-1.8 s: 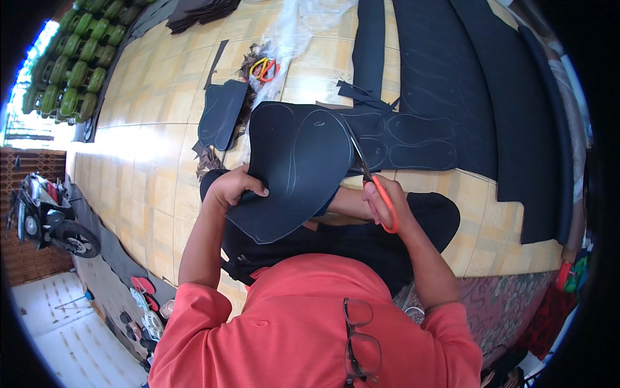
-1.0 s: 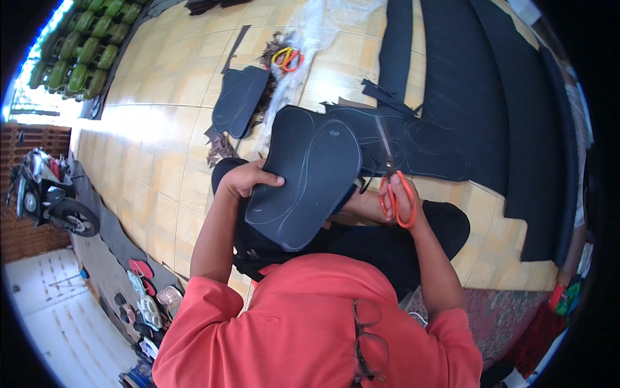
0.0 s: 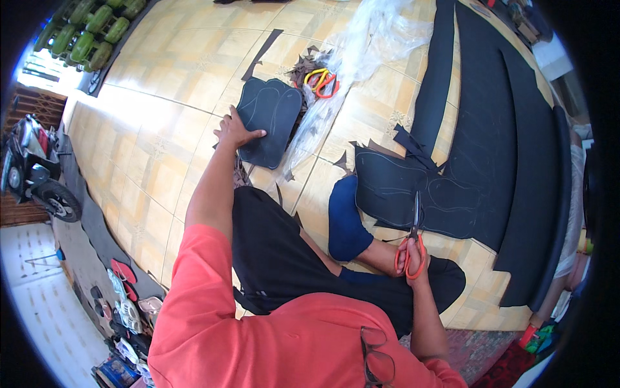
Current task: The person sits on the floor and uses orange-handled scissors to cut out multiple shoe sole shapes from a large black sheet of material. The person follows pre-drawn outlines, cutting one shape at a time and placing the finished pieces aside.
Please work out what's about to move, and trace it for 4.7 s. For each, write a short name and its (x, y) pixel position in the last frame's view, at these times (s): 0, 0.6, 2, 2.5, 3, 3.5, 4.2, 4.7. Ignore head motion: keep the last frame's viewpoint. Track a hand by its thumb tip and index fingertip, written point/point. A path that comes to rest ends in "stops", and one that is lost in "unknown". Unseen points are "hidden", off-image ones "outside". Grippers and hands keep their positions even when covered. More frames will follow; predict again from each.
orange-handled scissors: (415, 236) (411, 235) (415, 232) (426, 235) (417, 250) (386, 241) (387, 234) (386, 234)
black piece with sole outlines: (267, 120) (277, 99) (436, 133) stops
stack of black cut pieces: (267, 123) (273, 99) (435, 135) stops
black piece with sole outlines: (389, 189) (389, 189) (389, 189) (389, 179) (397, 170) (370, 149) (363, 158) (363, 174)
left hand: (262, 134)/(231, 110) (249, 103)/(241, 98) (359, 201)/(350, 201) (393, 203)/(390, 203) (369, 197)/(372, 184) (362, 187)/(366, 181) (357, 196)/(360, 189) (369, 200)/(368, 183)
right hand: (412, 238)/(402, 249) (408, 237)/(400, 248) (408, 232)/(400, 242) (424, 231)/(409, 238) (409, 249)/(403, 251) (393, 242)/(362, 247) (392, 232)/(366, 245) (390, 232)/(367, 244)

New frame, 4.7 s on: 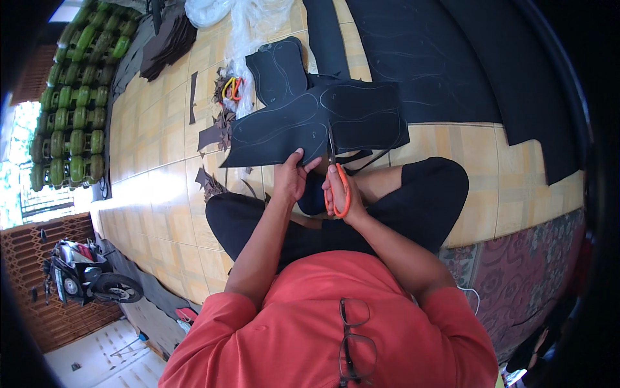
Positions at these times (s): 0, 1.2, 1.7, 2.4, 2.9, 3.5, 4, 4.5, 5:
orange-handled scissors: (335, 169) (339, 152) (341, 154) (342, 160) (340, 164) (347, 169) (357, 168) (358, 161) (358, 154)
black piece with sole outlines: (279, 134) (270, 142) (255, 129) (248, 121) (242, 117) (259, 116) (285, 129) (292, 144) (299, 161)
left hand: (299, 150)/(294, 137) (297, 171)/(298, 161) (269, 167)/(264, 151) (256, 167)/(252, 149) (243, 164)/(240, 145) (248, 159)/(250, 144) (275, 173)/(276, 159) (287, 188)/(288, 172) (283, 198)/(286, 188)
right hand: (333, 165)/(326, 188) (336, 147)/(330, 172) (341, 150)/(337, 173) (335, 162)/(334, 164) (332, 168)/(335, 172) (343, 177)/(348, 185) (345, 174)/(344, 182) (347, 165)/(346, 166) (347, 157)/(351, 175)

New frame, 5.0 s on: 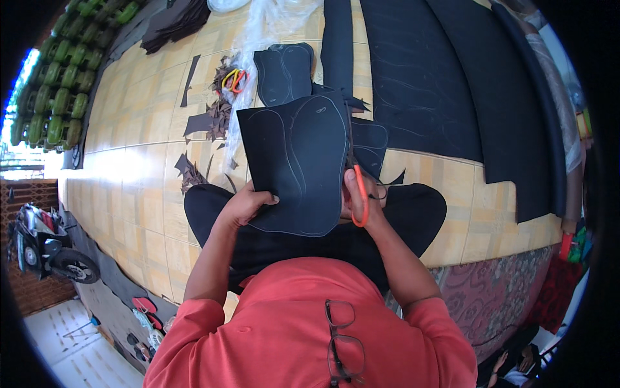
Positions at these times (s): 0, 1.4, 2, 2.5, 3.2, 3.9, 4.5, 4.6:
orange-handled scissors: (356, 170) (378, 167) (356, 170) (356, 170) (350, 181) (358, 170) stops
black piece with sole outlines: (294, 165) (288, 155) (278, 142) (269, 135) (269, 124) (292, 166) (285, 177) (284, 176)
left hand: (274, 199)/(277, 190) (291, 201)/(289, 179) (290, 174)/(285, 154) (275, 170)/(274, 153) (260, 151)/(257, 136) (265, 179)/(263, 160) (260, 186)/(264, 169) (258, 183)/(263, 168)
right hand: (346, 170)/(344, 187) (354, 176)/(354, 172) (342, 171)/(349, 170) (352, 170)/(345, 179) (346, 185)/(342, 199) (346, 173)/(352, 176) (353, 177)/(359, 189) (355, 178)/(357, 191)

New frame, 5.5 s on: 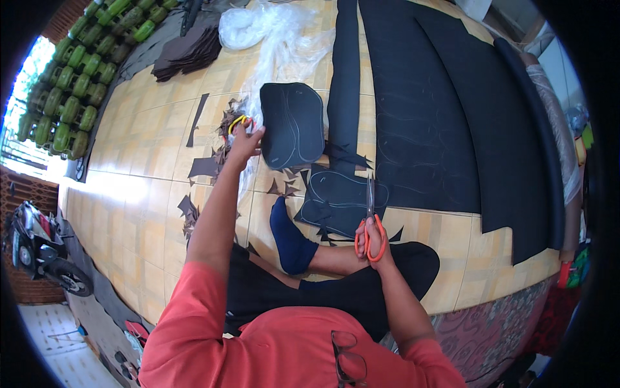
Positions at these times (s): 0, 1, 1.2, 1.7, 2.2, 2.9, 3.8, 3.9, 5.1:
orange-handled scissors: (371, 220) (398, 221) (388, 224) (352, 241) (353, 238) (353, 247) (348, 256) (348, 255) (355, 245)
black piece with sole outlines: (292, 125) (303, 138) stops
black piece with sole outlines: (343, 202) (339, 191) (283, 149) (274, 192) (271, 195) (269, 181) (271, 187) (272, 186) (297, 202)
left hand: (263, 131)/(252, 128) (318, 186)/(314, 177) (281, 193)/(276, 173) (282, 228)/(277, 208) (279, 232)/(275, 212) (260, 219)/(260, 197) (258, 222)/(258, 202) (258, 222)/(259, 202) (282, 240)/(283, 220)
right hand: (371, 218)/(360, 232) (394, 217)/(383, 222) (383, 220)/(374, 227) (341, 243)/(343, 237) (348, 241)/(340, 240) (346, 253)/(346, 259) (338, 262)/(345, 260) (338, 262)/(346, 260) (348, 244)/(343, 245)

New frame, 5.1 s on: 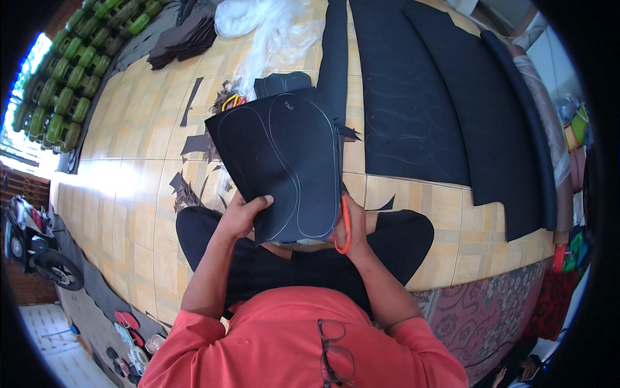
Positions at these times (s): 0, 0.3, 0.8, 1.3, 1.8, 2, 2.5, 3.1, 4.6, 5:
orange-handled scissors: (344, 202) (344, 196) (347, 189) (349, 188) (361, 190) (368, 183) (349, 192) (343, 188) (340, 204) (345, 206)
black piece with sole outlines: (283, 163) (280, 172) (278, 184) (275, 190) (277, 198) (291, 215) (265, 145) (263, 151) (272, 141) (286, 152)
left hand: (269, 200)/(269, 182) (262, 202)/(262, 185) (254, 207)/(259, 189) (246, 213)/(254, 190) (248, 218)/(258, 204) (243, 198)/(259, 204) (287, 192)/(282, 173) (274, 196)/(269, 176) (258, 185)/(258, 168) (273, 199)/(274, 181)
right hand: (337, 200)/(331, 205) (335, 198)/(338, 210) (340, 191)/(339, 205) (347, 193)/(349, 204) (360, 194)/(352, 209) (352, 191)/(346, 189) (335, 195)/(328, 196) (336, 189)/(331, 192) (333, 207)/(334, 217) (331, 204)/(330, 205)

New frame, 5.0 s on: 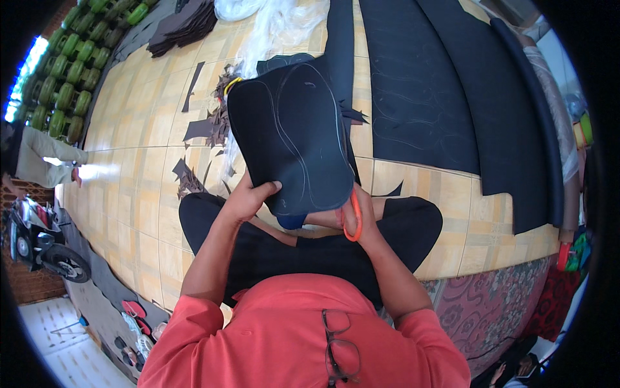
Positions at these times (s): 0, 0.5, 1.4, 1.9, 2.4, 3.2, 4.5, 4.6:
orange-handled scissors: (353, 192) (351, 181) (356, 180) (357, 176) (376, 165) (370, 158) stops
black piece with sole outlines: (291, 136) (300, 156) (292, 176) (288, 183) (284, 159) (291, 87) (285, 70) (272, 75)
left hand: (278, 184)/(278, 166) (284, 202)/(287, 180) (264, 206)/(269, 188) (252, 208)/(261, 189) (255, 178)/(261, 165) (282, 106)/(262, 104) (263, 78)/(251, 78) (254, 78)/(238, 78)
right hand: (338, 190)/(337, 191) (342, 180)/(333, 177) (347, 183)/(350, 188) (356, 179)/(354, 196) (379, 158)/(368, 180) (365, 155)/(362, 173) (361, 157)/(362, 172) (360, 156)/(361, 170)

